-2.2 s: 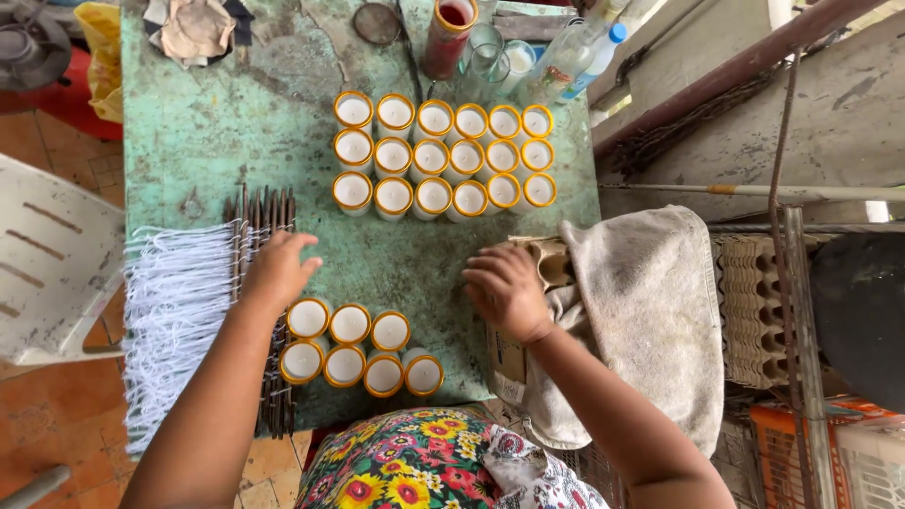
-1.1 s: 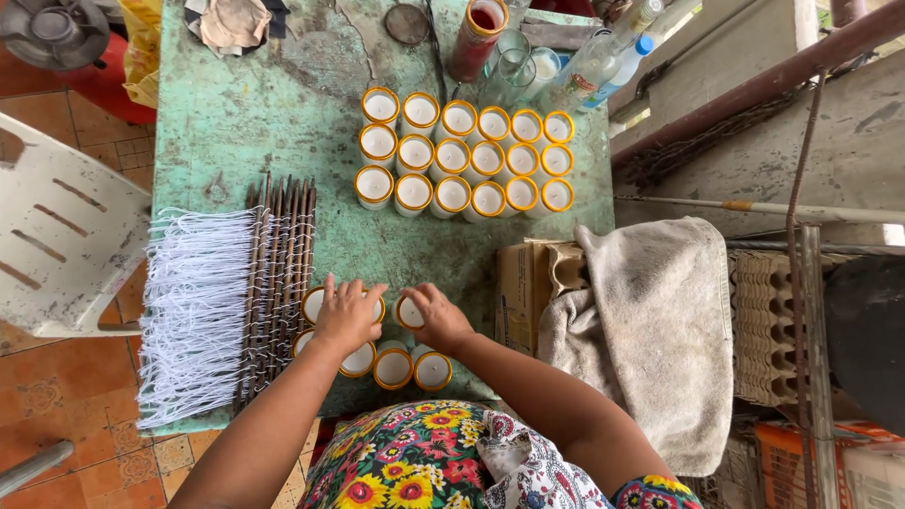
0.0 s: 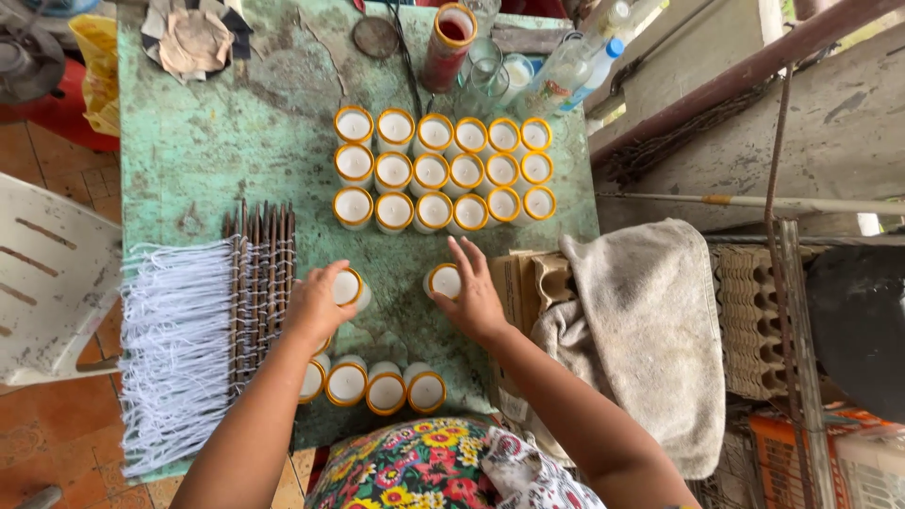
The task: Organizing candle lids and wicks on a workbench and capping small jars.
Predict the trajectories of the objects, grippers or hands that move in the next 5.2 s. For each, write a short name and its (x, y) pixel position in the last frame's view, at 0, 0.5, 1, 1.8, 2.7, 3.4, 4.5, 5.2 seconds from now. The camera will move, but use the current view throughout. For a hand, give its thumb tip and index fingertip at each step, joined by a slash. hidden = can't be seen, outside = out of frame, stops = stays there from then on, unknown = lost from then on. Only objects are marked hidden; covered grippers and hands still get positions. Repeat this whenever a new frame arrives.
white candle jar with yellow rim: (445, 283) (446, 275) (445, 274) (446, 272) (304, 162) (315, 163) stops
white candle jar with yellow rim: (345, 287) (294, 136) (287, 203) (314, 121) stops
white candle jar with yellow rim: (385, 392) (385, 392) (385, 392) (385, 392) (385, 392) (385, 392) (386, 360) (311, 205)
left hand: (353, 307)/(344, 261) (309, 160)/(285, 114) (298, 219)/(284, 174) (301, 143)/(283, 87) (325, 184)/(294, 150) (288, 204)/(268, 174) (388, 386)/(393, 337) (320, 226)/(302, 168)
right hand: (432, 299)/(451, 239) (425, 295)/(472, 255) (417, 287)/(458, 266) (419, 285)/(454, 258) (398, 318)/(413, 281) (438, 350)/(452, 319) (433, 414)/(437, 366) (425, 408)/(432, 356)

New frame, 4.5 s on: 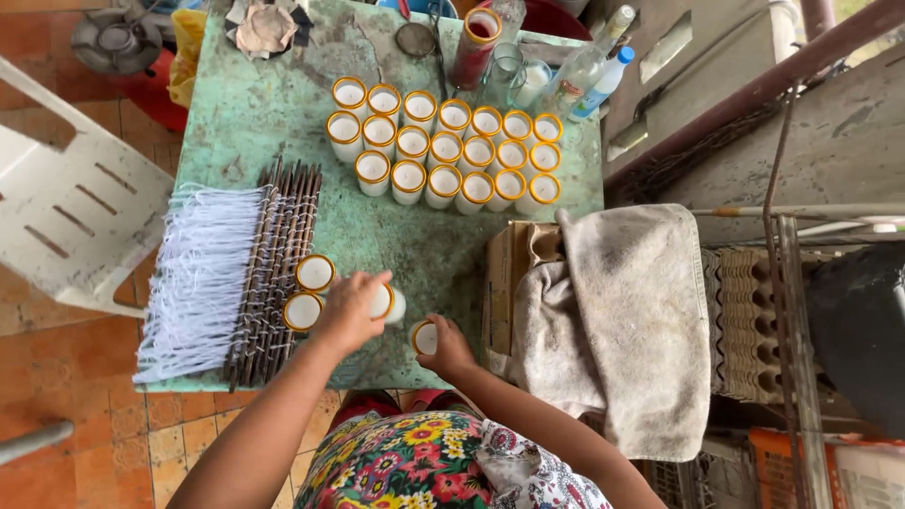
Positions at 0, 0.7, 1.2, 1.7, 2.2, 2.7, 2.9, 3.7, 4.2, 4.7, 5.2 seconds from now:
white candle jar with yellow rim: (380, 301) (335, 156) stops
white candle jar with yellow rim: (426, 338) (422, 327) (423, 325) (415, 297) (378, 204) (373, 192) stops
white candle jar with yellow rim: (315, 273) (315, 273) (315, 273) (325, 257) (334, 193) (336, 187) stops
white candle jar with yellow rim: (303, 311) (303, 311) (303, 311) (303, 311) (303, 311) (303, 311) (303, 311) (400, 236) (417, 208) (417, 201) (409, 196)
white candle jar with yellow rim: (342, 316) (342, 316) (342, 316) (342, 316) (342, 316) (342, 316) (342, 316) (447, 237) (448, 206) stops
left hand: (377, 319)/(388, 273) (340, 176)/(332, 122) (326, 197)/(323, 164) (333, 269)/(328, 234) (349, 209)/(325, 169) (345, 207)/(314, 172) (317, 239)/(311, 199) (387, 256)/(404, 218) (413, 228)/(422, 188) (412, 221)/(420, 181) (365, 293)/(377, 268)
right hand: (417, 357)/(428, 316) (411, 349)/(424, 305) (409, 347)/(430, 302) (398, 308)/(424, 276) (359, 212)/(388, 187) (357, 210)/(396, 184) (344, 273)/(369, 228) (420, 243)/(460, 225) (427, 215)/(466, 196) (420, 229)/(467, 221) (455, 243)/(491, 217)

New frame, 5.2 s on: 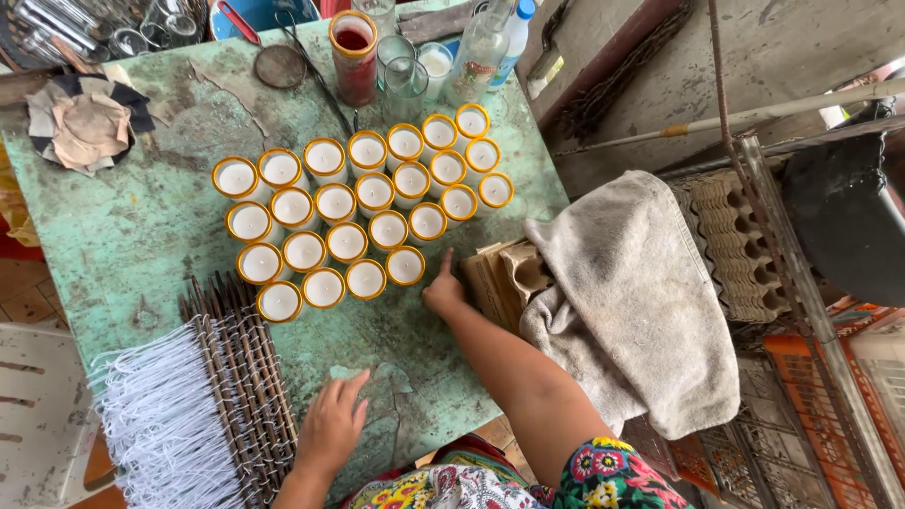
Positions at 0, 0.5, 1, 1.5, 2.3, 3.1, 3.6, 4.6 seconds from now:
white candle jar with yellow rim: (493, 189) (493, 189) (494, 194) (476, 200) (450, 249) (440, 247) stops
left hand: (364, 404)/(365, 371) (408, 277)/(411, 261) (479, 195)/(507, 184) (463, 229)/(486, 178) (437, 264)/(460, 230) outside/(378, 494) outside outside
right hand: (429, 292)/(453, 246) (448, 375)/(419, 329) (494, 363)/(493, 337) (529, 357)/(525, 332) (532, 347)/(526, 325) (479, 393)/(469, 372) (464, 382)/(458, 357) outside

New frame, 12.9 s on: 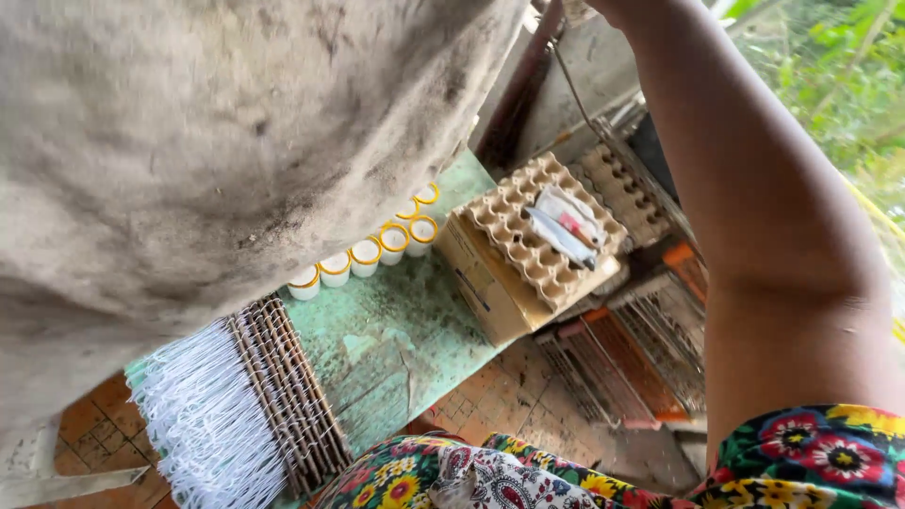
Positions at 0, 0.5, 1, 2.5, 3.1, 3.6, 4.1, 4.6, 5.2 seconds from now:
stained beige towel: hidden hidden (345, 66) (346, 206) (352, 212) (346, 202) (327, 214) (346, 219) (346, 219)

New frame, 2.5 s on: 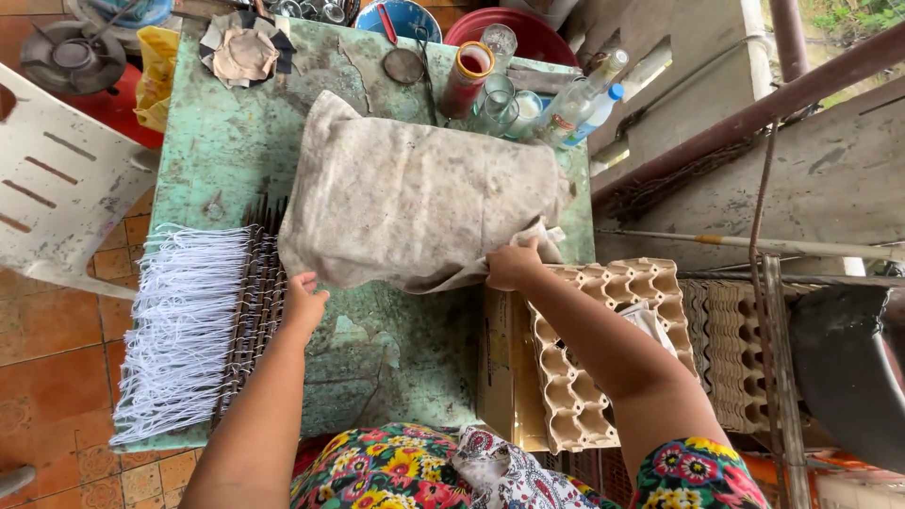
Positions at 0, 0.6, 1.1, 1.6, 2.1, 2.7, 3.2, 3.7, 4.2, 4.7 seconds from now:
left hand: (326, 291)/(310, 277) (294, 275)/(299, 264) (387, 217)/(379, 186) (313, 113)/(296, 132) (318, 122)/(314, 82) (382, 176)/(377, 145) (387, 213)/(386, 186) (382, 223)/(374, 193) (336, 220)/(321, 190) (211, 438)/(209, 441)
right hand: (488, 278)/(491, 268) (472, 258)/(489, 252) (387, 218)/(396, 188) (354, 176)/(371, 137) (355, 175)/(373, 139) (402, 190)/(414, 153) (402, 221)/(409, 191) (405, 235)/(422, 203) (409, 239)/(434, 204) (338, 399)/(333, 378)

